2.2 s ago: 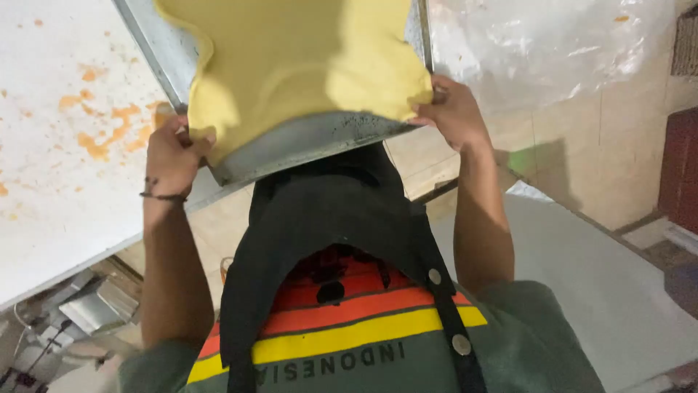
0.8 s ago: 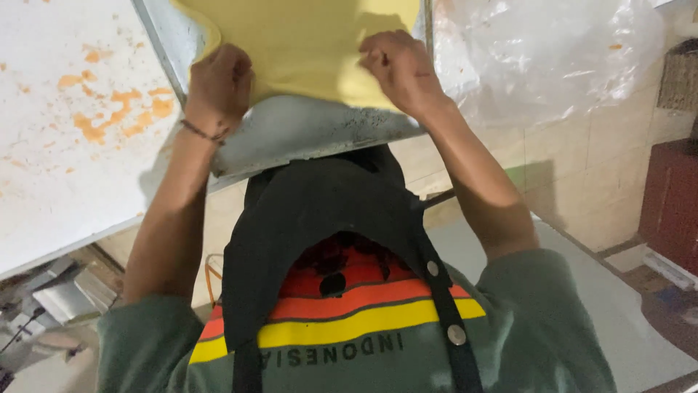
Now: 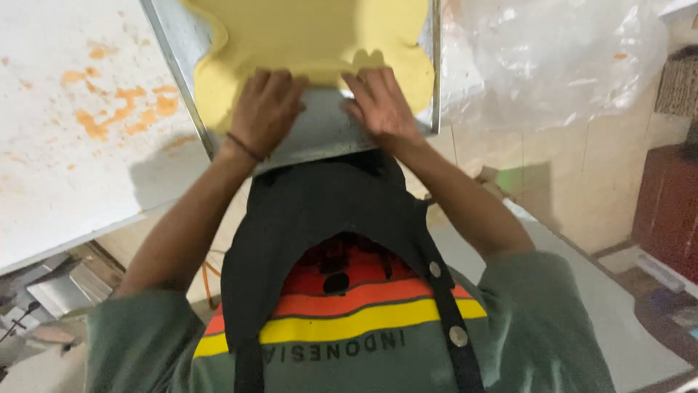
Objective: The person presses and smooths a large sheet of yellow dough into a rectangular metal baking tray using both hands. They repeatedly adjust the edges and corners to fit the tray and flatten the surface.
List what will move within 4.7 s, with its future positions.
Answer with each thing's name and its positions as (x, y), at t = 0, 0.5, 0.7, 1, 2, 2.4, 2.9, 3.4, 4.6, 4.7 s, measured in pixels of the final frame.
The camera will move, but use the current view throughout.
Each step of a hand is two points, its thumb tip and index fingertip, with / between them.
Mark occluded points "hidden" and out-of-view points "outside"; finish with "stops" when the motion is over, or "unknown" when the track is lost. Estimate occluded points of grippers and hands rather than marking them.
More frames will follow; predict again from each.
yellow dough sheet: (314, 38) (313, 27) (314, 33) (313, 30) (308, 5) (306, 5) (308, 10) (309, 18) (320, 64) (320, 72)
left hand: (300, 102)/(303, 84) (268, 54)/(251, 60) (280, 83)/(284, 63) (262, 67)/(275, 63) (257, 22)/(262, 22) (286, 38)/(285, 33) (272, 38)/(274, 38) (267, 52)/(280, 46) (289, 150)/(296, 147) (287, 147)/(294, 145)
right hand: (342, 103)/(345, 74) (363, 38)/(375, 60) (342, 89)/(348, 58) (373, 69)/(364, 50) (343, 20)/(345, 16) (329, 50)/(326, 20) (356, 45)/(353, 31) (341, 82)/(344, 37) (380, 152)/(372, 143) (378, 149)/(371, 143)

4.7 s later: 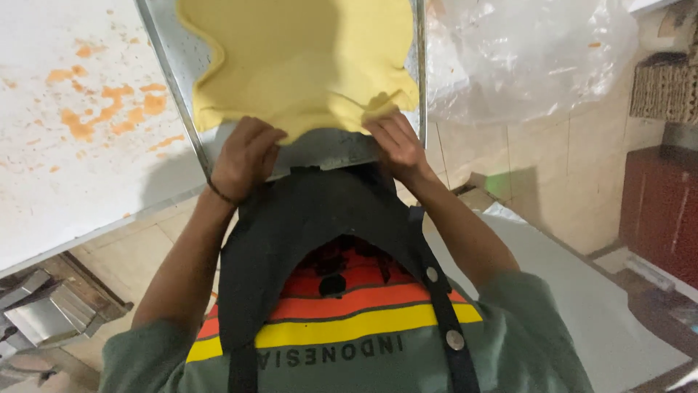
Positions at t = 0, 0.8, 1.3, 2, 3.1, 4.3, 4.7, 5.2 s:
yellow dough sheet: (309, 60) (310, 66) (308, 59) (305, 48) (308, 69) (299, 91) (295, 101) (295, 101)
left hand: (277, 138)/(284, 136) (268, 129)/(270, 122) (240, 113)/(251, 102) (246, 110)/(252, 112) (248, 127)/(259, 125) (257, 143)/(264, 145) (262, 162)/(266, 164) (265, 176)/(268, 170)
right hand: (368, 134)/(361, 129) (351, 140)/(360, 121) (385, 81)/(378, 82) (388, 122)/(374, 116) (346, 128)/(348, 128) (332, 146)/(331, 144) (343, 162)/(339, 159) (334, 166)/(335, 156)

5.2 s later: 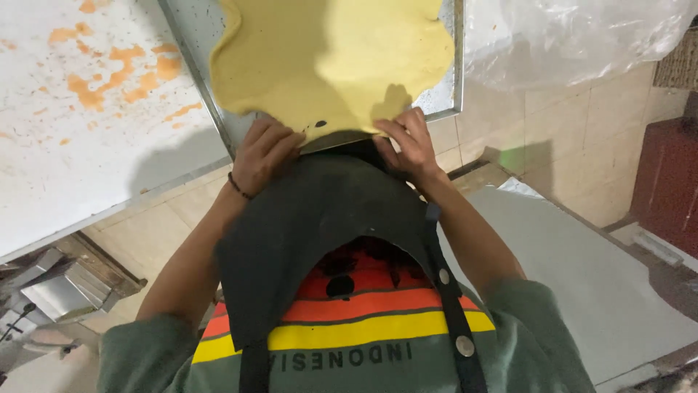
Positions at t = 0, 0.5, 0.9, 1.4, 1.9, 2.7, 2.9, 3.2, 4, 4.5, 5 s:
yellow dough sheet: (333, 60) (327, 57) (323, 68) (319, 73) (321, 76) (317, 86) (317, 93) (327, 94) stops
rectangular metal baking tray: (325, 66) (325, 66) (325, 66) (325, 66) (317, 78) (311, 90) (315, 96) (324, 98) stops
left hand: (300, 146)/(301, 140) (260, 124)/(253, 111) (244, 103)/(246, 106) (277, 129)/(255, 106) (261, 166)/(258, 162) (278, 165)/(274, 162) (301, 151)/(299, 148) (300, 153)/(299, 155) (309, 142)/(305, 143) (316, 140)/(313, 147) (319, 146)/(313, 142)
right hand: (373, 135)/(375, 124) (292, 139)/(308, 127) (289, 107)/(288, 104) (260, 124)/(262, 118) (277, 153)/(277, 153) (303, 143)/(308, 139) (314, 150)/(313, 143) (314, 148)/(318, 142) (327, 134)/(331, 141) (326, 149)/(331, 144) (336, 151)/(333, 143)

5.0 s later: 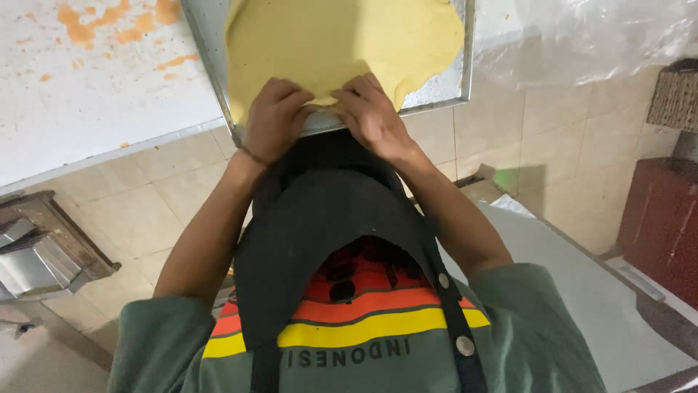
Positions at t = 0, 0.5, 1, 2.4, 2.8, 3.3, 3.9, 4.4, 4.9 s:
yellow dough sheet: (336, 44) (338, 56) (336, 57) (344, 67) (265, 37) (250, 29) outside (312, 22) (321, 37)
rectangular metal baking tray: (333, 55) (335, 63) (336, 67) (339, 73) (267, 46) (247, 41) (232, 9) (320, 21) (332, 28)
left hand: (317, 105)/(311, 100) (310, 130)/(304, 130) (312, 112)/(312, 112) (332, 136)/(334, 130) (248, 114)/(248, 107) (307, 87)/(299, 100) (301, 69)/(309, 62) (364, 92)/(362, 94) (375, 111)/(365, 110)
right hand: (334, 108)/(332, 100) (324, 128)/(329, 122) (325, 109)/(329, 111) (357, 123)/(355, 123) (366, 116)/(353, 110) (333, 80)/(343, 87) (339, 65)/(333, 53) (368, 85)/(370, 85) (376, 108)/(372, 108)

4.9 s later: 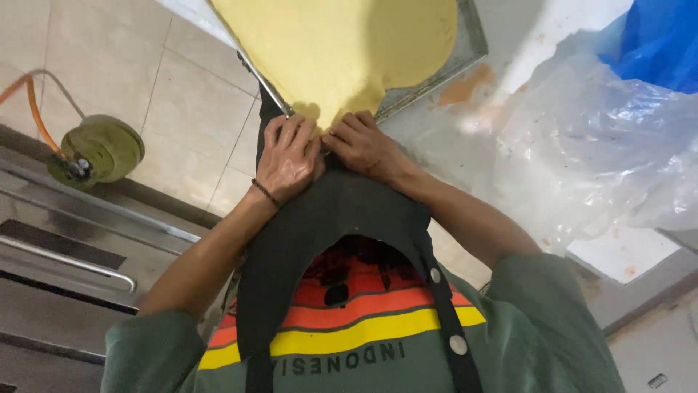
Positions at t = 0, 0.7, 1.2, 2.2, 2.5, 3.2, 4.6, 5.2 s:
yellow dough sheet: (333, 49) (289, 24) (281, 5) outside outside outside (258, 0) (262, 4)
rectangular metal baking tray: (347, 52) (300, 33) (294, 15) outside outside outside (269, 7) (271, 10)
left hand: (324, 144)/(317, 135) (256, 97)/(239, 91) (252, 63)/(245, 68) (256, 61)/(247, 48) (264, 73)/(245, 63) (256, 98)/(266, 96) (221, 93)/(218, 97) (226, 91)/(231, 88)
right hand: (326, 143)/(324, 140) (331, 63)/(336, 50) (315, 72)/(325, 43) (354, 11)/outside (370, 40)/(370, 10) (370, 62)/(383, 59) (233, 91)/(244, 86) (272, 85)/(275, 90)

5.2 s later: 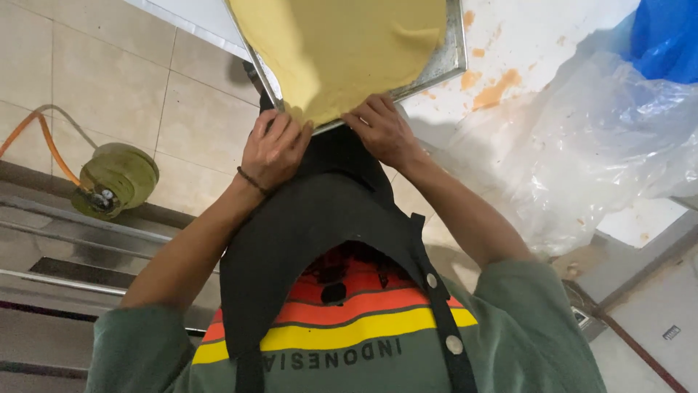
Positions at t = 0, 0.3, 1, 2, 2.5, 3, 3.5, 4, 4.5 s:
yellow dough sheet: (338, 49) (324, 45) (318, 37) (292, 5) outside outside (345, 12) outside outside
rectangular metal baking tray: (349, 55) (333, 52) (326, 42) (296, 8) outside outside outside stops
left hand: (308, 127)/(310, 124) (299, 118)/(301, 114) (238, 62)/(246, 61) (239, 70)/(229, 69) (271, 83)/(275, 76) (281, 69)/(287, 71) outside outside (171, 8)/(178, 3)
right hand: (348, 117)/(347, 120) (320, 112)/(315, 108) (301, 99)/(303, 85) (238, 95)/(247, 78) (278, 89)/(277, 77) (365, 120)/(359, 117) (222, 8)/(232, 2) (213, 11)/(210, 6) (211, 22)/outside

